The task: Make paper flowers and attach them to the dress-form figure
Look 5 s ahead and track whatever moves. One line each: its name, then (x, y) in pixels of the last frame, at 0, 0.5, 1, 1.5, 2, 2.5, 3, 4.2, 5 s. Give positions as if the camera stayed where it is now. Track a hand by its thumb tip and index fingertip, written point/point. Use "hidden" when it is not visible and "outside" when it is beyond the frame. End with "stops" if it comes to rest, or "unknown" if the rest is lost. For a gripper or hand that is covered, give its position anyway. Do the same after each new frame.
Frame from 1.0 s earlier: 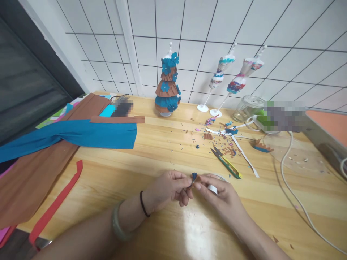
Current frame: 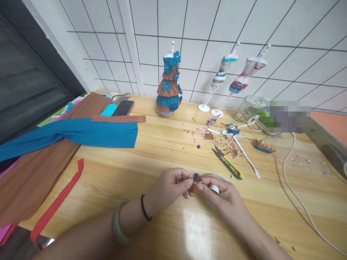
small blue and brown pleated paper piece: (196, 178) (199, 177) (199, 176) (198, 176) (196, 175) (193, 171) (194, 174) (195, 177) (194, 183)
left hand: (197, 181)/(195, 186) (198, 189)/(200, 181) (195, 184)/(201, 182) (192, 182)/(195, 186) (188, 181)/(191, 184) (185, 178)/(188, 182) (189, 180)/(190, 183) (193, 180)/(193, 187) (193, 185)/(190, 194)
right hand: (197, 184)/(195, 196) (199, 184)/(201, 193) (198, 183)/(200, 193) (197, 184)/(196, 190) (196, 184)/(194, 189) (196, 181)/(192, 181) (194, 183)/(194, 189) (197, 182)/(192, 179) (196, 187)/(192, 201)

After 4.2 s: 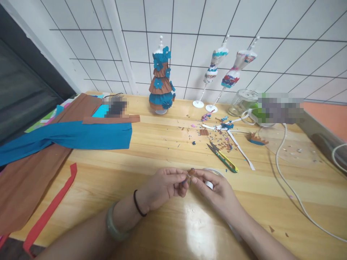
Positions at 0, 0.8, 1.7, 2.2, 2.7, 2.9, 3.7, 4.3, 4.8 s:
small blue and brown pleated paper piece: (191, 174) (189, 180) (195, 174) (194, 174) (186, 167) (185, 165) (183, 166) (182, 166) (184, 169)
yellow and green thread snips: (223, 158) (223, 158) (223, 158) (223, 158) (223, 158) (223, 158) (217, 153) (201, 179) (193, 176)
left hand: (188, 177)/(189, 184) (188, 182)/(186, 191) (187, 181)/(193, 177) (184, 178)/(189, 181) (178, 173)/(181, 175) (180, 172)/(180, 173) (185, 170)/(177, 170) (184, 169)/(177, 169) (182, 175)/(180, 175)
right hand: (192, 179)/(188, 176) (191, 184)/(188, 198) (193, 178)/(195, 185) (192, 179)/(194, 186) (190, 180)/(186, 174) (191, 180)/(189, 165) (223, 158)/(220, 155) (203, 187)/(201, 179) (193, 181)/(199, 176)

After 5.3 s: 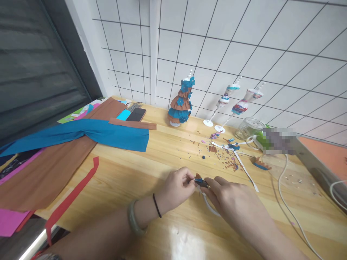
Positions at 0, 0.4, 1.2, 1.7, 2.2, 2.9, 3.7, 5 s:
small blue and brown pleated paper piece: (198, 178) (198, 179) (193, 170) (194, 170) (196, 172) (196, 173) (203, 183) (204, 184)
yellow and green thread snips: (204, 184) (204, 186) (222, 201) (231, 237) (282, 231) (225, 182) (231, 181) (231, 181)
roll of white tape with trailing backing strip: (211, 205) (211, 205) (211, 205) (233, 209) (287, 218) (284, 213) stops
left hand: (195, 183)/(194, 182) (193, 184)/(195, 185) (194, 173)/(187, 172) (195, 175)/(189, 174) (194, 177)/(190, 177) (197, 177)/(192, 179) (203, 185)/(202, 192) (201, 187)/(201, 193)
right hand: (205, 189)/(212, 190) (207, 188)/(213, 193) (214, 203)/(216, 199) (238, 241)/(222, 219) (292, 245)/(277, 226) (225, 187)/(223, 179) (205, 185)/(205, 170) (214, 184)/(206, 171)

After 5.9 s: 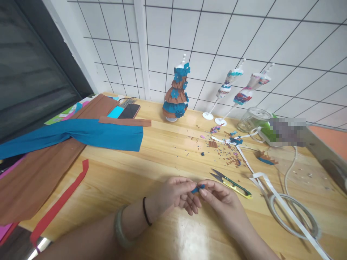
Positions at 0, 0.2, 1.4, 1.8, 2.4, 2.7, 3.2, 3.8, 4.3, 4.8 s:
small blue and brown pleated paper piece: (198, 188) (196, 190) (196, 181) (196, 185) (195, 182) (193, 183) (194, 183) (194, 183) (197, 187) (197, 185)
left hand: (199, 183)/(200, 196) (196, 179)/(200, 197) (198, 181)/(194, 188) (198, 183)/(193, 190) (199, 185)/(195, 188) (201, 188)/(196, 189) (198, 186)/(194, 188) (198, 185)/(194, 187) (201, 190)/(198, 193) (200, 187)/(202, 190)
right hand: (201, 191)/(198, 188) (200, 194)/(197, 189) (207, 184)/(198, 175) (201, 195)/(199, 189) (201, 190)/(199, 186) (200, 189)/(196, 188) (202, 191)/(200, 185) (202, 195)/(198, 188) (207, 192)/(202, 185) (206, 193)/(202, 186)

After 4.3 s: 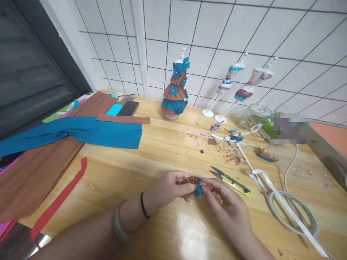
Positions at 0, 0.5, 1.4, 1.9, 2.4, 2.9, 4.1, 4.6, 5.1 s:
small blue and brown pleated paper piece: (195, 185) (195, 182) (196, 186) (194, 180) (191, 177) (192, 177) (194, 182) stops
yellow and green thread snips: (232, 181) (232, 181) (232, 181) (223, 177) (216, 190) (209, 186) (203, 185) stops
left hand: (199, 188)/(197, 191) (199, 185)/(200, 188) (201, 192)/(200, 192) (197, 187)/(197, 184) (195, 183)/(195, 179) (192, 180)/(195, 176) (192, 183)/(198, 181) stops
right hand: (205, 189)/(200, 183) (205, 190)/(201, 184) (212, 186)/(209, 175) (227, 182)/(223, 178) (214, 179)/(204, 179) (206, 186)/(195, 180) (206, 192)/(193, 182) (205, 191)/(193, 183) (206, 190)/(194, 185)

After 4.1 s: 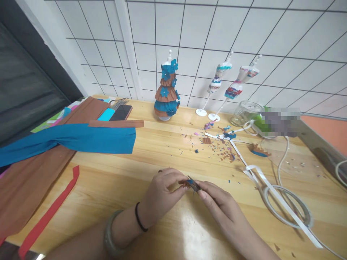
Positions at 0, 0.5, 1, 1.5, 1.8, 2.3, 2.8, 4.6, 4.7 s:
small blue and brown pleated paper piece: (188, 183) (188, 184) (186, 184) (185, 182) (186, 179) (192, 191) (194, 193) (194, 197) (196, 196)
yellow and green thread snips: (196, 186) (197, 187) (196, 185) (203, 177) (219, 169) (227, 178) stops
left hand: (186, 185)/(191, 183) (187, 186)/(192, 184) (188, 186)/(191, 185) (188, 186)/(189, 184) (191, 184)/(190, 182) (196, 198)/(194, 204) (196, 201)/(189, 206) (199, 209)/(191, 213) (199, 207)/(190, 210)
right hand: (199, 194)/(187, 184) (199, 192)/(187, 185) (200, 191)/(189, 187) (205, 183)/(197, 174) (219, 173)/(218, 164) (200, 190)/(197, 175) (200, 189)/(196, 177) (200, 190)/(194, 180) (204, 185)/(196, 177)

